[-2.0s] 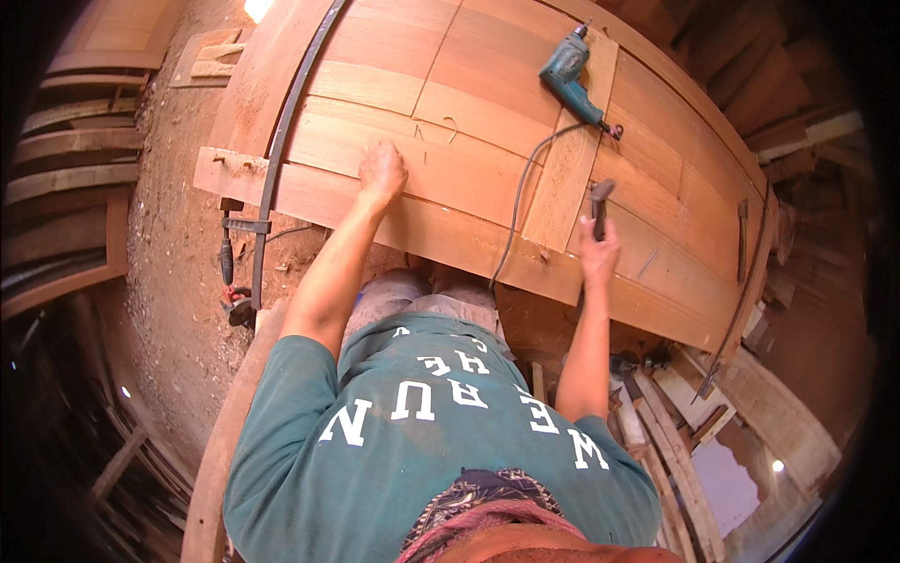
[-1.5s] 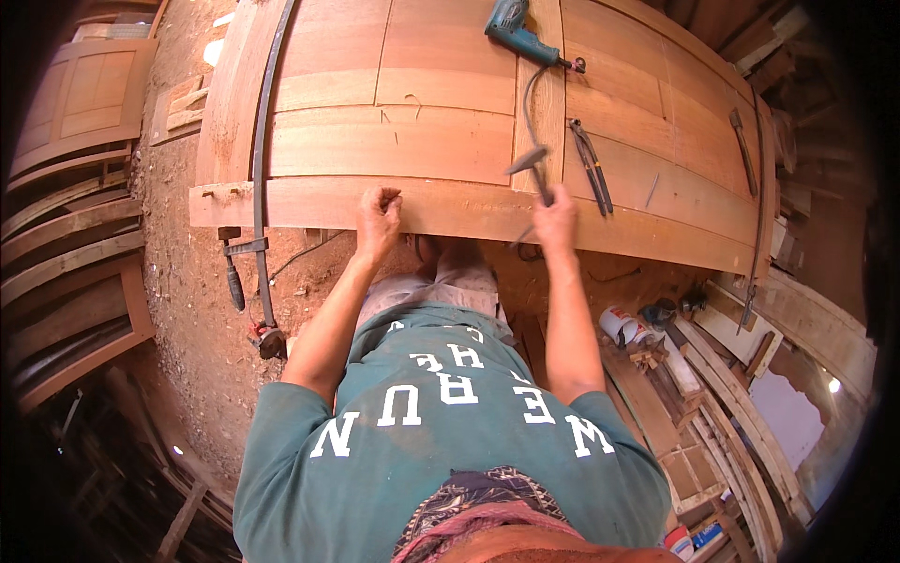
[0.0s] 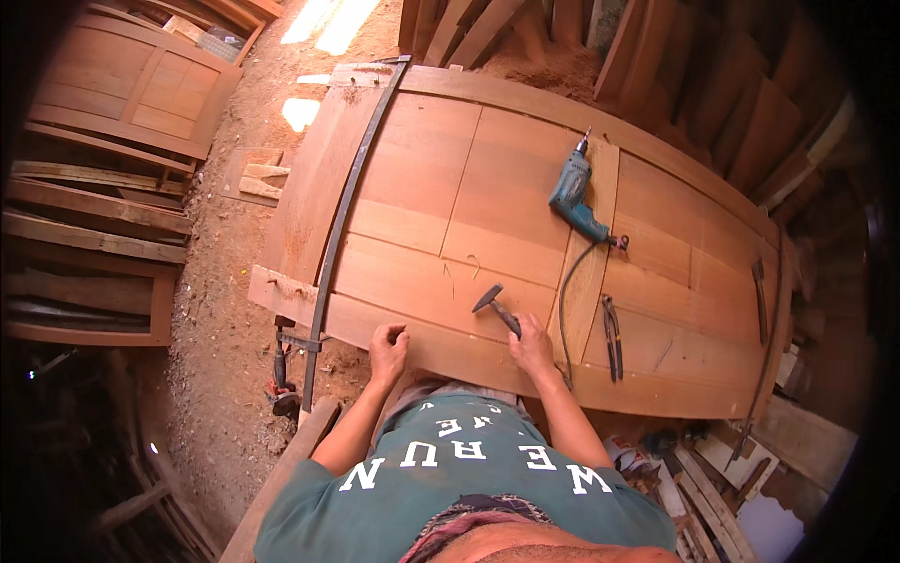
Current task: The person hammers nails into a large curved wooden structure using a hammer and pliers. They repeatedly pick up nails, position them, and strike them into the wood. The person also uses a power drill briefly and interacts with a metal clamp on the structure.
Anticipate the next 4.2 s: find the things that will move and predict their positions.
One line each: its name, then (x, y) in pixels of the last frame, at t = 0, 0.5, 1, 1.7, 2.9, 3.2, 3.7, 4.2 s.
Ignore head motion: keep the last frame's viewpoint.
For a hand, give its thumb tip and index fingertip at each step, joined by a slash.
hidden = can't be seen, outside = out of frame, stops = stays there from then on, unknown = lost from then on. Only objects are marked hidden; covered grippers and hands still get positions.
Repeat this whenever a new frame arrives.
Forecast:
hammer with dark handle: (503, 314) (494, 294) (503, 290) (549, 288) (567, 328) (550, 332) (529, 347) (509, 349)
left hand: (403, 333)/(401, 327) (385, 372)/(382, 368) (381, 357)/(380, 355) (419, 331)/(416, 327) (485, 341)/(472, 338) stops
right hand: (513, 334)/(517, 317) (505, 310)/(507, 296) (513, 306)/(516, 290) (543, 300)/(548, 296) (564, 343)/(564, 332) (552, 351)/(551, 338) (537, 365)/(534, 346) (525, 365)/(514, 342)

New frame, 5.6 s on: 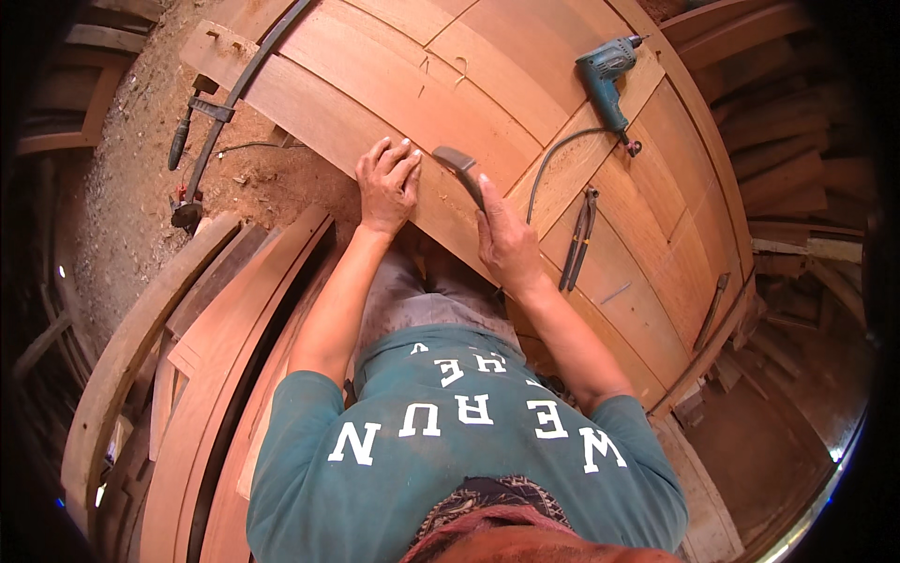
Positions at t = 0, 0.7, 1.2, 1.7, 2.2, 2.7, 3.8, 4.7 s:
hammer with dark handle: (470, 183) (513, 171) (477, 134) (413, 85) (333, 59) (301, 53) (284, 40) (299, 65)
left hand: (418, 163)/(417, 153) (418, 89)/(411, 83) (277, 66)/(274, 62) (289, 68)/(272, 68) (294, 68)/(277, 69) (297, 68)/(280, 69) (288, 79)/(268, 68) (286, 83)/(271, 73)
right hand: (478, 215)/(479, 176) (517, 199)/(522, 165) (487, 162)/(489, 131) (423, 113)/(425, 84) (345, 87)/(346, 62) (326, 75)/(308, 46) (322, 69)/(290, 38) (337, 86)/(317, 54)

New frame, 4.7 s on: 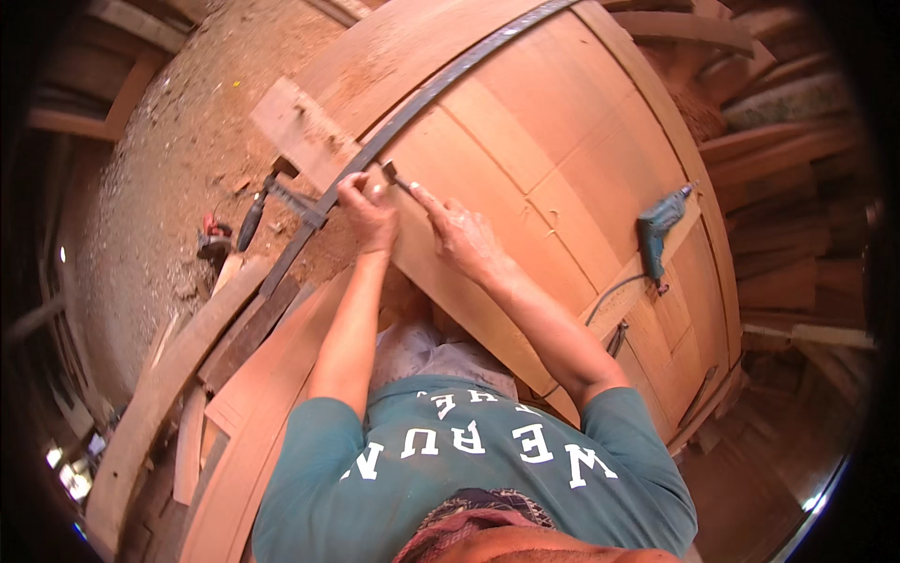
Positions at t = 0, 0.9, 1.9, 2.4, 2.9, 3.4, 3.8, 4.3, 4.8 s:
hammer with dark handle: (404, 186) (628, 250) (632, 281) (686, 246) (691, 179) (680, 163) (693, 166) (678, 160) (678, 159)
left hand: (376, 187)/(362, 173) (496, 203)/(498, 199) (662, 136)/(667, 134) (663, 143)/(668, 132) (662, 142)/(667, 135) (660, 143)/(668, 137) (657, 143)/(670, 150) (655, 144)/(669, 149) (655, 142)/(663, 142)
right hand: (441, 220)/(425, 180) (619, 268)/(628, 259) (624, 287)/(642, 289) (673, 246)/(673, 251) (680, 192)/(694, 186) (667, 182)/(682, 173) (676, 179)/(698, 174) (656, 178)/(677, 171) (658, 176)/(683, 169)

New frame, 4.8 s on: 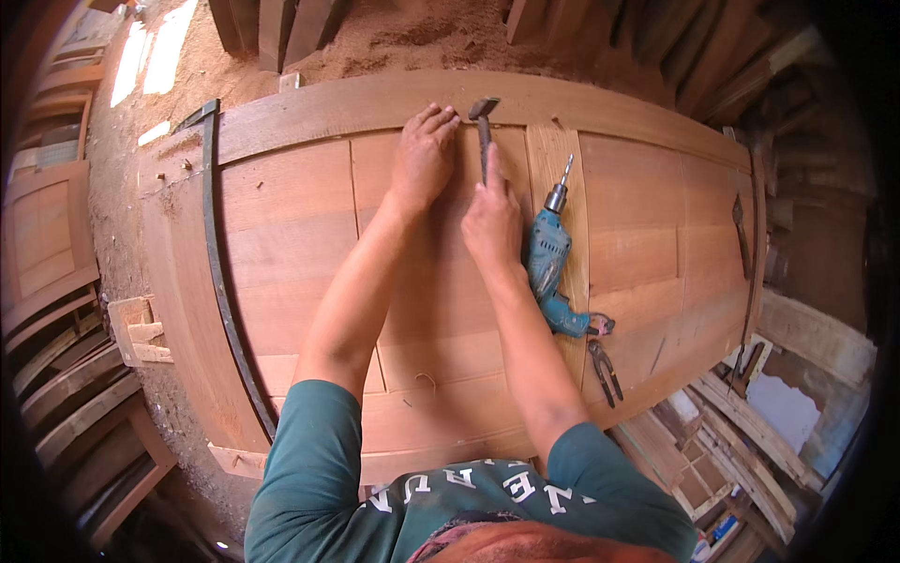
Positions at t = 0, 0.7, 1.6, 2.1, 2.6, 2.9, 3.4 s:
hammer with dark handle: (484, 137) (486, 134) (540, 144) (520, 247) (461, 336) (457, 372) (451, 372)
left hand: (446, 134)/(455, 120) (447, 134)/(452, 120) (396, 204)/(405, 187) (408, 406)/(412, 390) (410, 386)/(409, 376) (412, 412)/(417, 403) (409, 464)/(405, 451)
right hand: (482, 188)/(500, 141) (488, 184)/(504, 138) (517, 187)/(541, 143) (524, 293)/(528, 246) (485, 366)/(475, 327) (481, 396)/(468, 359) (465, 387)/(444, 359)

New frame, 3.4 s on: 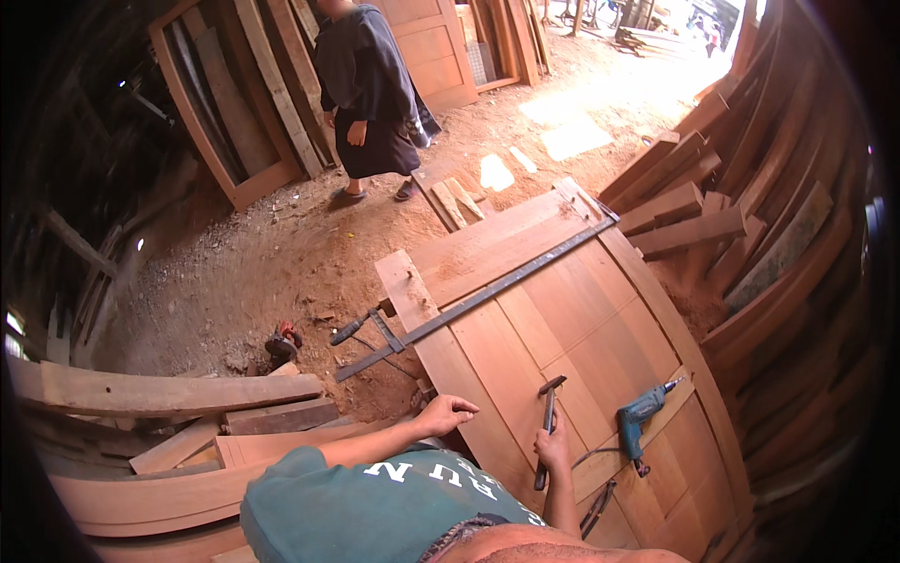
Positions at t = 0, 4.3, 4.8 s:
hammer with dark handle: (548, 415) hidden (586, 236)
right hand: (541, 431)/(554, 407) (124, 311)/(111, 265) (644, 286)/(627, 260)

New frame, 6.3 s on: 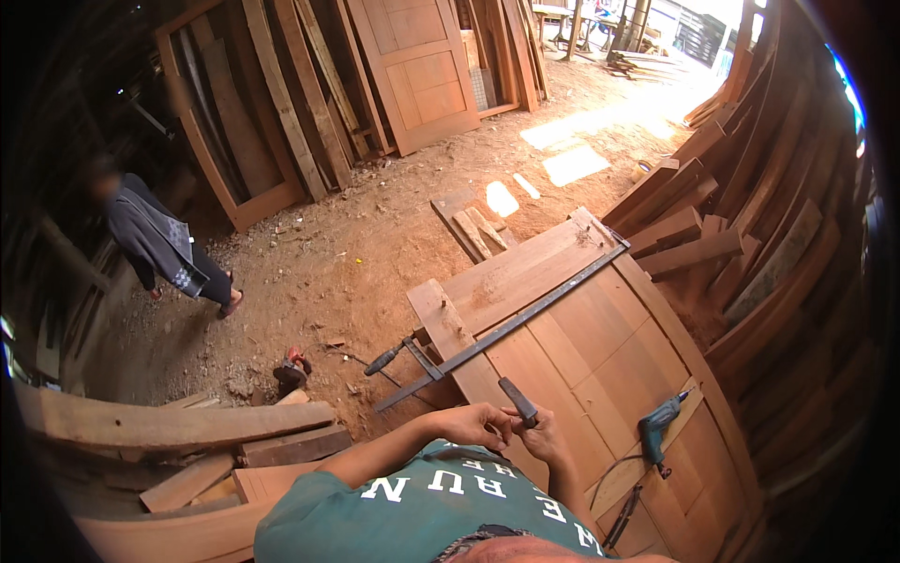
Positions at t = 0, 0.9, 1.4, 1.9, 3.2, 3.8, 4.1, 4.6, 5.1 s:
hammer with dark handle: (520, 404) (577, 386) (571, 382) (579, 382) (632, 334) (637, 283) (629, 274) (635, 270) (633, 278)
small thin nail: hidden hidden (511, 345) hidden (614, 274) stops
left hand: (502, 448)/(503, 445) (542, 394)/(543, 389) (518, 346)/(516, 344) (526, 323)/(525, 322) (614, 272)/(615, 262) (616, 273)/(615, 263) (616, 274)/(616, 264) (608, 279)/(613, 270) (611, 278)/(617, 274)
right hand: (507, 418)/(504, 411) (571, 400)/(570, 394) (572, 397)/(571, 392) (589, 396)/(591, 394) (630, 344)/(632, 340) (635, 293)/(641, 284) stops

